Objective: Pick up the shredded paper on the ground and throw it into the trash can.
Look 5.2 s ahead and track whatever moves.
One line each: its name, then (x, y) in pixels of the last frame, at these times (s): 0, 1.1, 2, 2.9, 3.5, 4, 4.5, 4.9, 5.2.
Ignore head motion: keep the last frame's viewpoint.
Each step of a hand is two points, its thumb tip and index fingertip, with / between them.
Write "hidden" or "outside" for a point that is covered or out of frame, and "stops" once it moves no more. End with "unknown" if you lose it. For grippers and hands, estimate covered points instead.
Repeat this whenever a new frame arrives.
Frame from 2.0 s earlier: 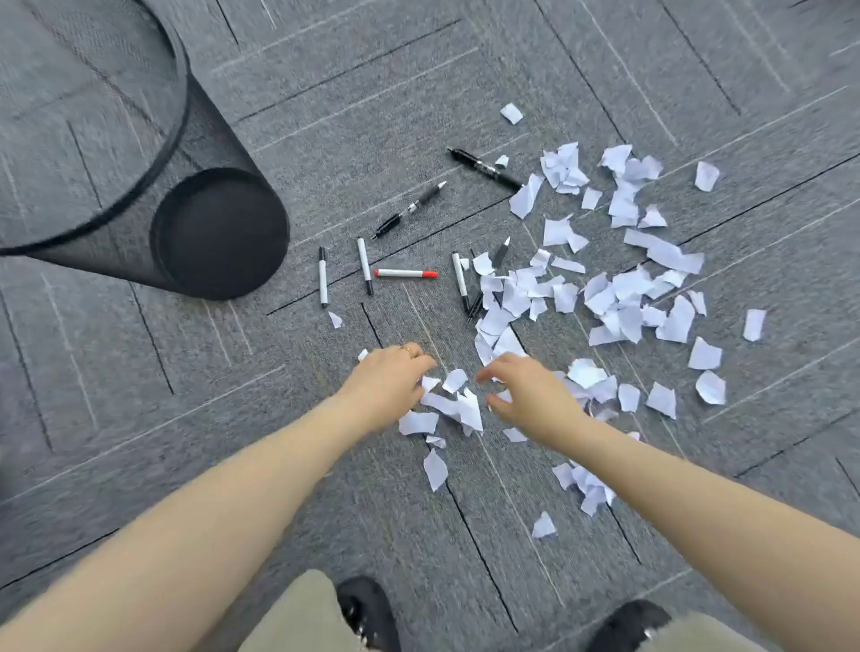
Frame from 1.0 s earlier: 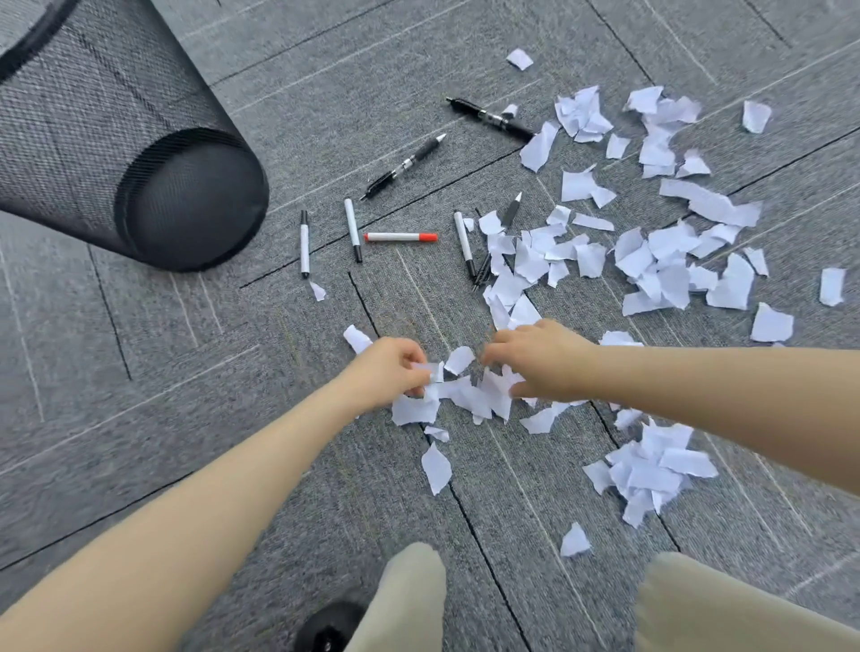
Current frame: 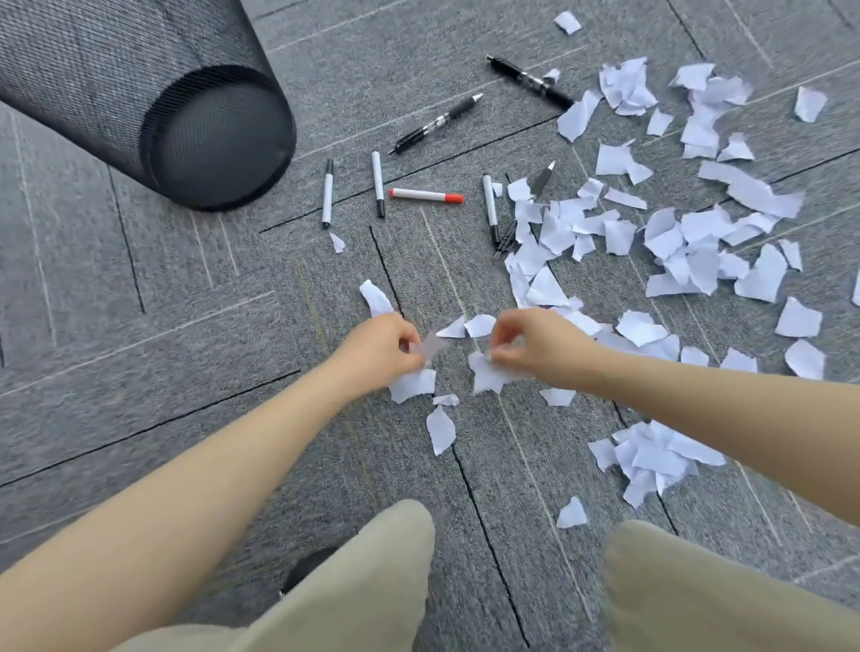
bunch of white paper scraps: (426, 348) (445, 435) (460, 425) (364, 365) (363, 368) (399, 305) (387, 303) (357, 255) (358, 255)
bunch of white paper scraps: (493, 370) (502, 379) (495, 402) (505, 406) (509, 394) (470, 326) (472, 331) (474, 331) (457, 346)
left hand: (431, 355)/(416, 362) (454, 421)/(449, 418) (443, 412)/(456, 407) (343, 372)/(348, 361) (344, 361)/(348, 366) (385, 294)/(391, 296) (365, 299)/(378, 292) (338, 246)/(341, 249) (339, 247)/(342, 250)
right hand: (485, 353)/(492, 354) (505, 376)/(494, 350) (509, 382)/(479, 372) (502, 396)/(497, 388) (500, 388)/(500, 384) (467, 322)/(464, 312) (482, 321)/(485, 313) (481, 318)/(489, 324) (449, 334)/(453, 327)

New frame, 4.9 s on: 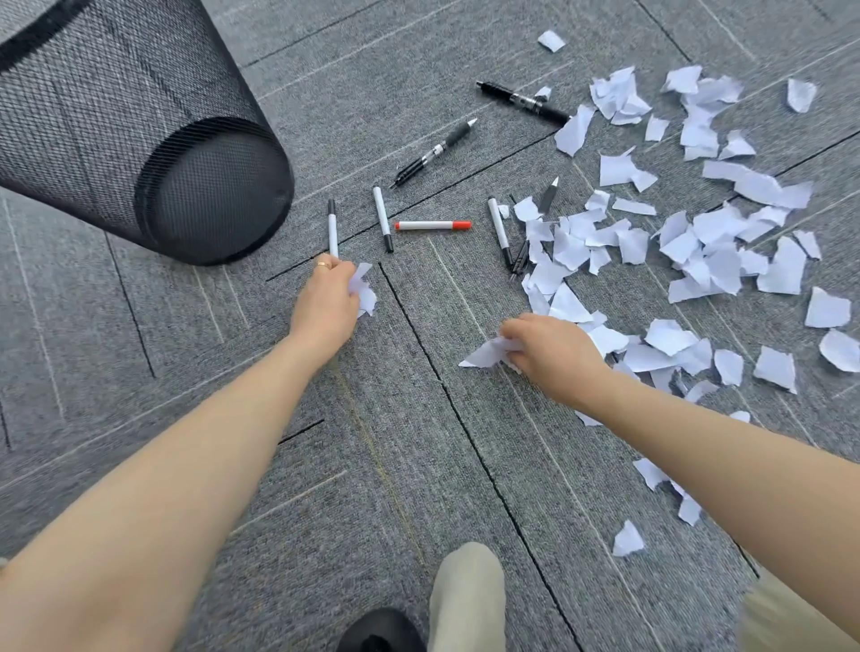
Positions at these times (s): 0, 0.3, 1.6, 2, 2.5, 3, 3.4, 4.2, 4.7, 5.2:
bunch of white paper scraps: (361, 289) (363, 289) (360, 292) (219, 85) (85, 68) (185, 237) (185, 237) (185, 237) (185, 237) hidden
bunch of white paper scraps: (489, 352) (474, 370) (478, 339) (275, 17) (235, 213) stops
bunch of white paper scraps: hidden hidden hidden hidden hidden (560, 312) (560, 312) (560, 312) (543, 301) (565, 326)
bunch of white paper scraps: hidden hidden hidden hidden hidden (599, 341) (599, 341) (606, 316) (568, 329) (638, 307)
left hand: (347, 286)/(350, 288) (348, 287)/(351, 290) (346, 293)/(353, 285) (117, 22)/(100, 4) outside outside (570, 345)/(580, 324) (574, 272)/(599, 269) (512, 326)/(558, 298) (544, 325)/(553, 298)
right hand: (503, 344)/(512, 349) (473, 365)/(475, 356) (478, 341)/(481, 351) outside outside (472, 108)/(471, 111) (621, 313)/(614, 303) (616, 306)/(621, 325) (580, 332)/(575, 306) (630, 315)/(657, 319)

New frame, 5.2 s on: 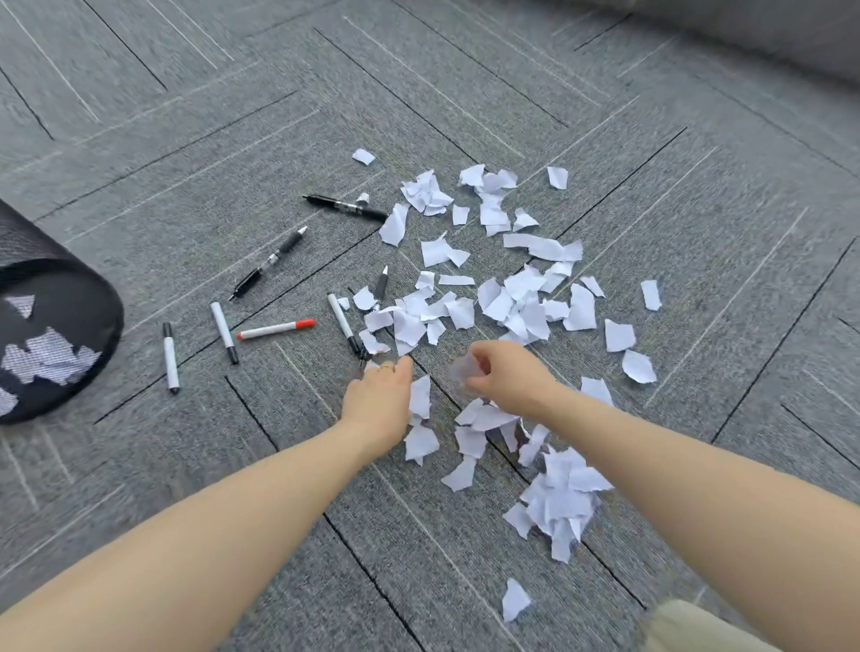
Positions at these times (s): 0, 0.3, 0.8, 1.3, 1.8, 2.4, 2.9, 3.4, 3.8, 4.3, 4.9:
bunch of white paper scraps: (417, 398) (418, 395) (431, 390) (443, 400) (428, 454) (425, 432) (402, 403) (389, 377) (389, 389) (418, 425) (416, 438)
bunch of white paper scraps: (465, 370) (499, 391) (502, 386) (498, 393) (501, 429) (492, 419) (493, 417) (494, 378) (458, 391) (447, 409) (464, 459)
left hand: (399, 401)/(402, 374) (402, 393)/(400, 380) (421, 389)/(412, 364) (437, 387)/(435, 395) (424, 450)/(415, 449) (433, 425)/(418, 420) (390, 394)/(398, 398) (370, 382)/(384, 359) (388, 382)/(385, 381) (410, 433)/(420, 425) (400, 430)/(413, 428)
right hand: (464, 378)/(480, 379) (501, 402)/(505, 405) (502, 398)/(514, 362) (508, 396)/(511, 395) (505, 430)/(516, 430) (503, 416)/(497, 392) (514, 408)/(506, 399) (492, 391)/(498, 381) (473, 392)/(462, 374) (452, 416)/(453, 415) (471, 455)/(460, 438)

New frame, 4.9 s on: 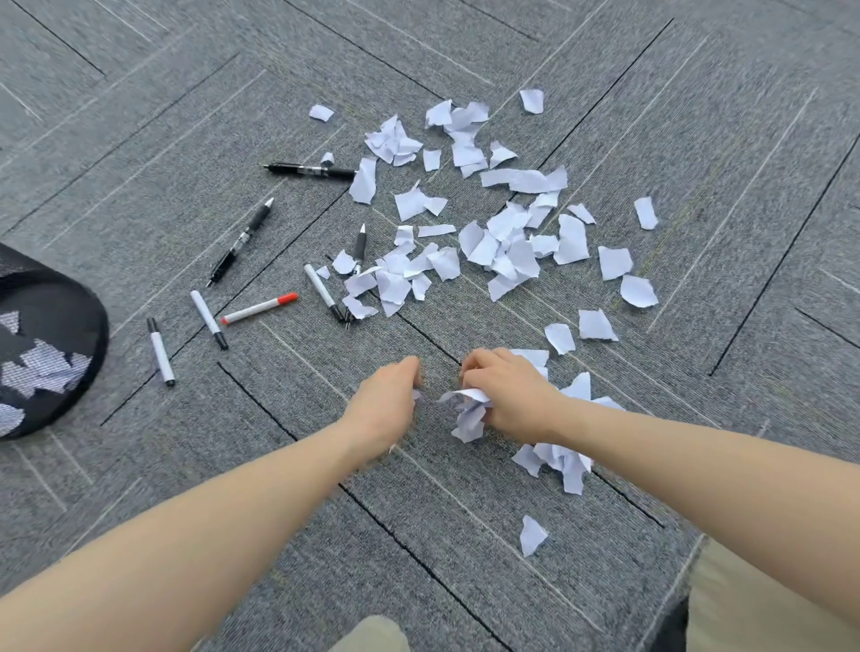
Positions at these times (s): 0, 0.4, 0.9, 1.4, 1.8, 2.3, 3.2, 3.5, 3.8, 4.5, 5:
bunch of white paper scraps: (415, 395) (371, 370) (340, 274) outside outside hidden hidden hidden hidden hidden hidden
bunch of white paper scraps: (466, 409) (476, 452) (465, 441) outside outside hidden hidden hidden hidden hidden hidden
small bunch of white paper scraps: hidden hidden hidden hidden hidden (432, 457) (499, 422) (504, 424) (501, 427) (536, 414) (533, 411)
large bunch of white paper scraps: (562, 454) (562, 454) (562, 454) (562, 454) (562, 454) (562, 454) (584, 431) (573, 433) (560, 444) (568, 401) (569, 376)
left hand: (398, 390)/(411, 386) (372, 347)/(380, 342) (340, 262)/(351, 255) outside outside (185, 235)/(202, 230) (497, 425)/(490, 434) (493, 421)/(487, 415) (494, 417)/(489, 416) (568, 414)/(555, 421) (547, 398)/(529, 407)
right hand: (473, 404)/(461, 389) (498, 434)/(471, 432) (489, 420)/(475, 427) outside outside (262, 182)/(268, 182) (575, 406)/(583, 376) (557, 449)/(559, 369) (556, 443)/(562, 422) (544, 414)/(524, 417) (571, 374)/(570, 392)

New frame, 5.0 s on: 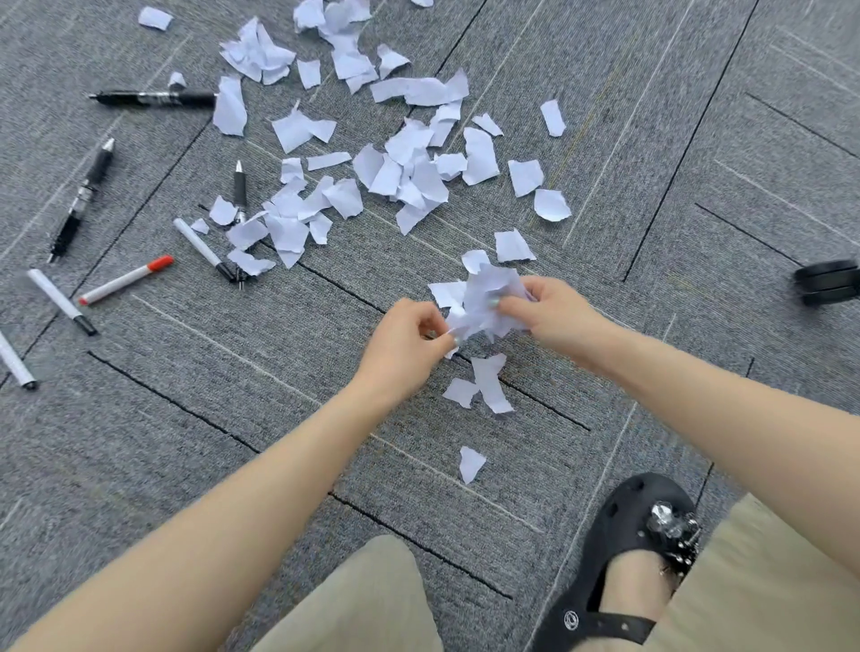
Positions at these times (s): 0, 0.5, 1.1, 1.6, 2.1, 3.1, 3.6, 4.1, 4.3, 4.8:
small bunch of white paper scraps: (449, 345) (462, 348) (469, 339) (466, 338) (468, 295) hidden hidden hidden hidden hidden
large bunch of white paper scraps: (486, 302) (468, 302) (515, 257) (477, 247) (479, 260) outside outside outside hidden hidden
left hand: (468, 329)/(450, 341) (454, 350)/(451, 356) (453, 332)/(455, 339) (451, 332)/(453, 351) (447, 299)/(445, 311) unknown
right hand: (490, 301)/(492, 319) (481, 308)/(484, 279) (518, 259)/(517, 270) (490, 243)/(496, 245) (498, 266)/(505, 269) unknown

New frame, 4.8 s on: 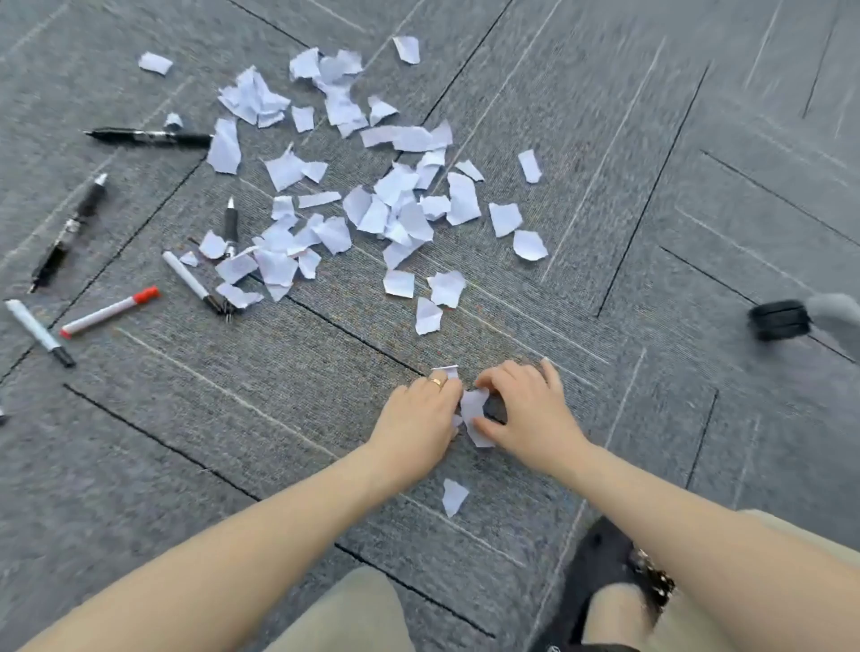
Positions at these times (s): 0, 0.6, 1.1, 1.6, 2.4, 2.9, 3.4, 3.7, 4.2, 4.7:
small bunch of white paper scraps: (454, 497) (465, 501) (462, 502) (429, 466) (433, 315) (395, 281) (389, 287) (374, 274) (377, 253) (376, 243)
bunch of white paper scraps: (476, 417) (467, 406) (455, 388) (454, 392) (485, 302) (448, 274) (454, 279) (444, 371) (432, 367) (479, 176)
left hand: (457, 412)/(454, 390) (469, 488)/(473, 463) (441, 558)/(446, 515) (429, 458)/(434, 458) (420, 314)/(433, 325) (390, 285)/(388, 266) (380, 287)/(380, 288) (367, 272)/(370, 274) (367, 256)/(373, 251) (372, 249)/(373, 251)
right hand: (470, 411)/(475, 384) (466, 407)/(460, 399) (454, 388)/(450, 361) (450, 385)/(439, 359) (477, 297)/(481, 302) (447, 283)/(442, 255) (446, 281)/(452, 286) (435, 368)/(447, 367) (438, 353)/(427, 344) (477, 173)/(478, 175)

